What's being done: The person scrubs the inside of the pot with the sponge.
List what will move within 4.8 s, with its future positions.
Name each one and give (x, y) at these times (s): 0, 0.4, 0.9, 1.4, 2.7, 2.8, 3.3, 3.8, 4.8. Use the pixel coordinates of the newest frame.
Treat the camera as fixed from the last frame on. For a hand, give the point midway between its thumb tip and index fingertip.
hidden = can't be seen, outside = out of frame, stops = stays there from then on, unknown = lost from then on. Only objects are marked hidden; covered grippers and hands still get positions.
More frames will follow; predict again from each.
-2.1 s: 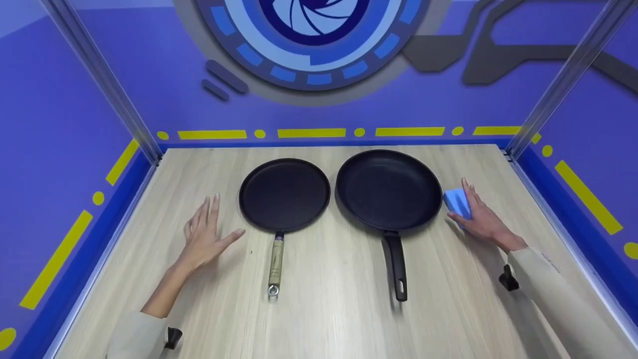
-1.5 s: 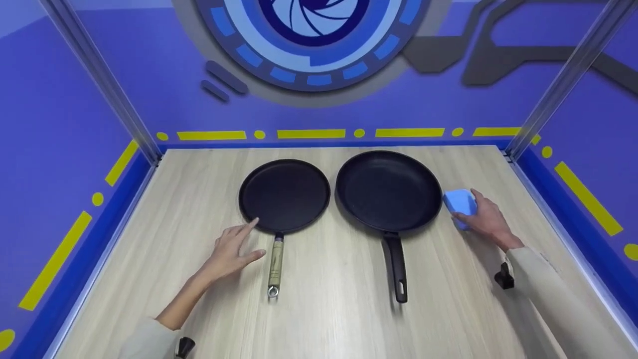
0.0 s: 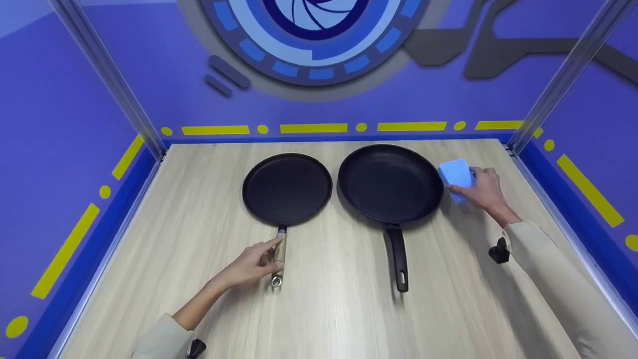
blue sponge: (457, 178) (427, 169) (377, 164) (320, 203) (271, 204) (269, 203) (260, 190) (271, 172) (309, 174)
right hand: (462, 182) (433, 172) (380, 167) (324, 205) (276, 214) (274, 212) (262, 199) (270, 179) (311, 182)

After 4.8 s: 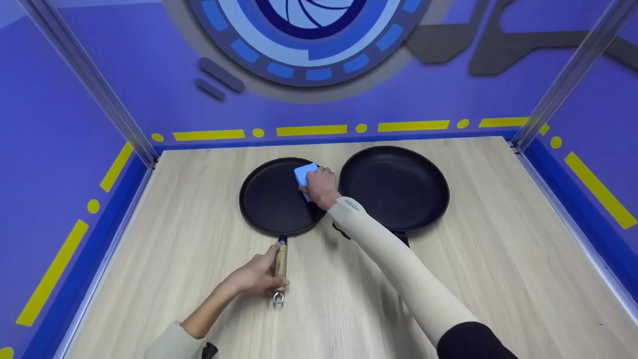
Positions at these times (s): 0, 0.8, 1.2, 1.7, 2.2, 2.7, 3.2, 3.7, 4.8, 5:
blue sponge: (309, 179) (305, 199) (289, 208) (263, 212) (263, 184) (283, 175) (269, 204) (260, 206) (305, 177) (305, 183)
right hand: (311, 188) (305, 210) (293, 220) (269, 220) (268, 192) (286, 182) (276, 212) (267, 211) (314, 187) (314, 194)

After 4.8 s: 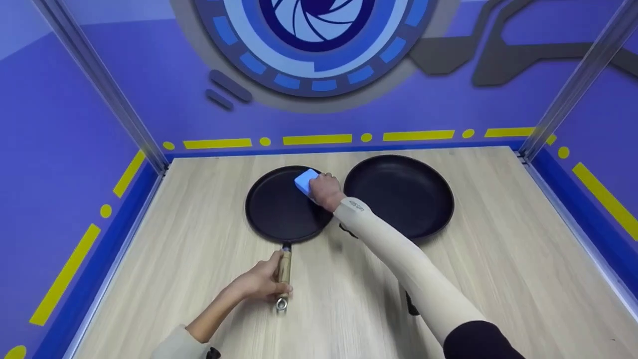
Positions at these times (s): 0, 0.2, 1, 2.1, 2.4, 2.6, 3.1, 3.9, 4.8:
blue sponge: (310, 184) (310, 191) (279, 218) (300, 181) (298, 180) (284, 183) (268, 215) (297, 183) (287, 208)
right hand: (318, 195) (319, 202) (288, 227) (304, 190) (298, 187) (286, 192) (278, 223) (302, 194) (296, 216)

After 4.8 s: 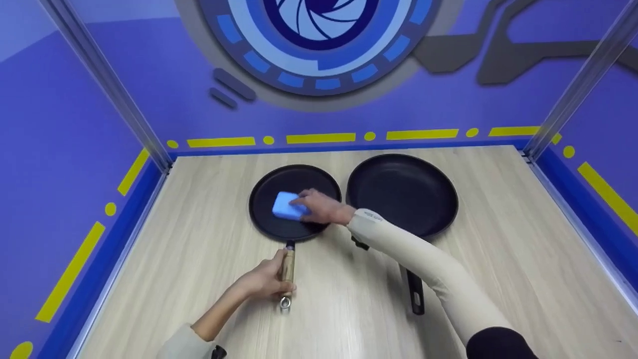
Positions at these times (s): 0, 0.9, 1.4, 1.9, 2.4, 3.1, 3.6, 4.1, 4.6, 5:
blue sponge: (290, 206) (297, 219) (313, 194) (306, 210) (273, 217) (305, 171) (367, 163) (391, 175) (388, 192) (376, 201)
left hand: (297, 275) (297, 274) (298, 273) (297, 274) (297, 273) (296, 275) (296, 276) (323, 258) (402, 287) (419, 271)
right hand: (299, 215) (306, 226) (320, 200) (310, 217) (283, 225) (313, 179) (375, 171) (397, 182) (396, 200) (382, 207)

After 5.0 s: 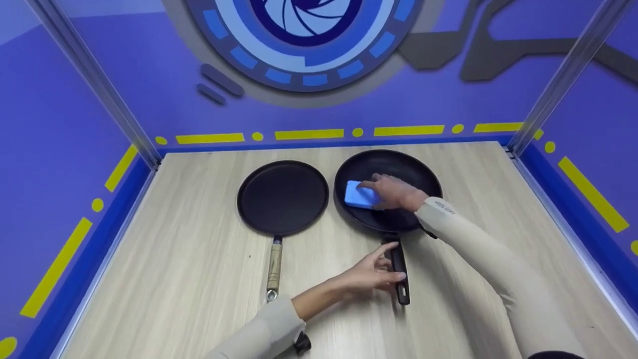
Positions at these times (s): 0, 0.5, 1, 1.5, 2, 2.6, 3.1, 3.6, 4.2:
blue sponge: (363, 195) (364, 175) (396, 166) (420, 198) (407, 216) (362, 207) (359, 174) (361, 186) (383, 214)
right hand: (369, 202) (365, 185) (399, 172) (419, 203) (396, 218) (359, 208) (359, 173) (358, 189) (385, 221)

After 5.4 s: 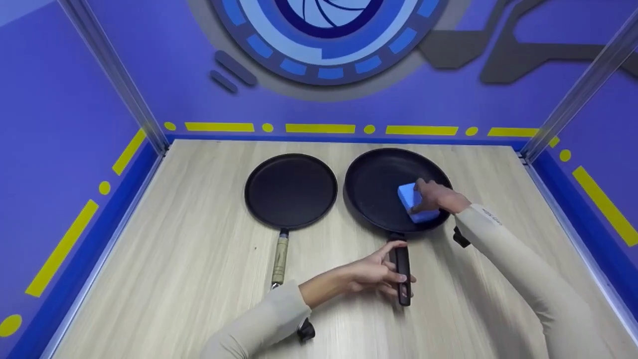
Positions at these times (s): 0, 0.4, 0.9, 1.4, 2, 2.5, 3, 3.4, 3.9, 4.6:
blue sponge: (418, 202) (382, 208) (371, 186) (392, 171) (414, 187) (402, 208) (372, 200) (376, 178) (404, 175) (367, 186)
right hand: (415, 203) (386, 214) (373, 192) (396, 176) (418, 191) (405, 213) (376, 206) (378, 183) (406, 179) (370, 192)

